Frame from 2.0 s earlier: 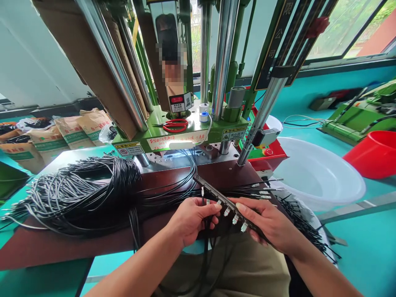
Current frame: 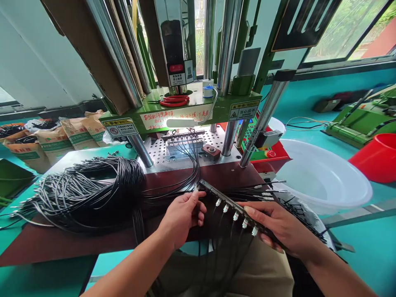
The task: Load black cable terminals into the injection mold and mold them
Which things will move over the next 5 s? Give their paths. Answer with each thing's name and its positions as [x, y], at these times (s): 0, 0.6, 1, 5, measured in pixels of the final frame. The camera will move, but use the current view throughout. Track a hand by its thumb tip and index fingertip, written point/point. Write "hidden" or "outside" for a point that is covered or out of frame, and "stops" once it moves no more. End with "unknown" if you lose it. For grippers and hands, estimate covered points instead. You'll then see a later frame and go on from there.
slotted metal fixture bar: [236, 208] [234, 209] [233, 211] [223, 173]
bunch of black cables with metal terminals: [223, 252] [221, 253] [219, 254] [220, 202]
bunch of black cables with molded ends: [187, 183] [187, 183] [187, 183] [187, 164]
left hand: [201, 191]/[206, 194] [213, 200]/[210, 209] [213, 201]/[209, 208] [197, 169]/[199, 167]

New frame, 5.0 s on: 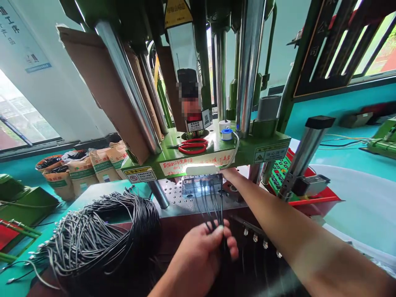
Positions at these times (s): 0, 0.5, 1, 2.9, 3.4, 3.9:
slotted metal fixture bar: [255, 229] [255, 229] [255, 229] [204, 177] hidden hidden
slotted metal fixture bar: hidden [197, 207] [200, 213] [194, 215] stops
bunch of black cables with metal terminals: [260, 266] [260, 266] [260, 266] [216, 225] stops
bunch of black cables with molded ends: [217, 227] [61, 193] [124, 198] hidden hidden hidden
left hand: [228, 228]/[229, 224] [80, 195]/[78, 189] [133, 192]/[123, 204] [202, 182]/[202, 175] [198, 188]/[203, 177] [198, 187]/[199, 179]

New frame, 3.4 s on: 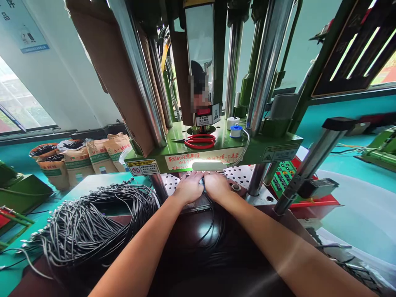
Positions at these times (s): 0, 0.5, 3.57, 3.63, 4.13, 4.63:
right hand: [203, 182]/[205, 178] [216, 178]/[214, 176] unknown

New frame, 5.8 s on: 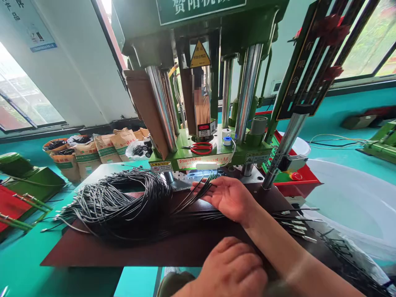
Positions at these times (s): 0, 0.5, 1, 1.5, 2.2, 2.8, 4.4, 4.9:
bunch of black cables with metal terminals: [198, 194] [212, 199] stops
bunch of black cables with metal terminals: [207, 217] [207, 217] [202, 207] [201, 213] [200, 212] [199, 208] [264, 223] [265, 251]
left hand: [254, 269]/[273, 268] [183, 216]/[195, 212] [191, 219]/[195, 210] [192, 220]/[192, 223] [194, 226]/[193, 219] [193, 215]/[190, 219] [280, 249]/[274, 237] [281, 234]/[285, 239]
right hand: [213, 184]/[207, 181] [217, 208]/[208, 206] [213, 205]/[210, 204] [213, 216]/[215, 216] [212, 211]/[208, 210] [212, 211]/[213, 208] unknown

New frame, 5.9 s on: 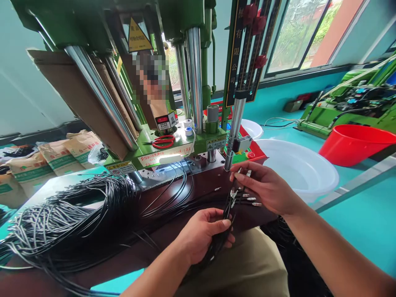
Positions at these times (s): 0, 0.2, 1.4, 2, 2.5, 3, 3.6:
bunch of black cables with metal terminals: [220, 234] [215, 237] [219, 235] [220, 237] [219, 241] [205, 237] [212, 239]
left hand: [232, 221]/[229, 219] [220, 209]/[227, 212] [226, 208]/[230, 214] [228, 210]/[225, 213] [241, 230]/[230, 219] [229, 209]/[219, 202] [224, 208]/[223, 209]
right hand: [238, 175]/[232, 170] [239, 176]/[236, 171] [243, 183]/[240, 177] [236, 187]/[234, 184] [231, 187]/[231, 187] [240, 196]/[239, 197] [218, 195]/[213, 190]

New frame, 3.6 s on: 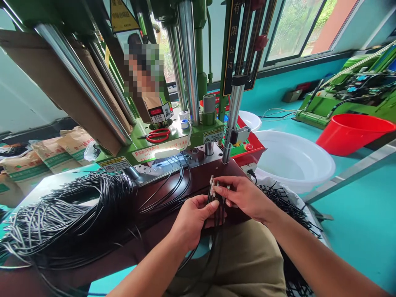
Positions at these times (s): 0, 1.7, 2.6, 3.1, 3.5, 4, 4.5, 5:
slotted metal fixture bar: hidden [168, 173] [216, 187] [216, 186] [213, 184] [220, 186] stops
bunch of black cables with metal terminals: [209, 233] [193, 237] [203, 241] [203, 242] [204, 245] [202, 244] stops
left hand: [221, 201]/[220, 202] [199, 206]/[197, 207] [225, 204]/[216, 207] [226, 205]/[219, 209] [228, 204]/[219, 209] [220, 196]/[214, 200] [223, 197]/[215, 205] [220, 197]/[215, 202]
right hand: [214, 188]/[210, 183] [171, 175]/[172, 171] [226, 188]/[217, 183] [225, 189]/[216, 185] [222, 192]/[216, 185] [229, 188]/[221, 182] [228, 189]/[221, 184] [227, 191]/[220, 184]

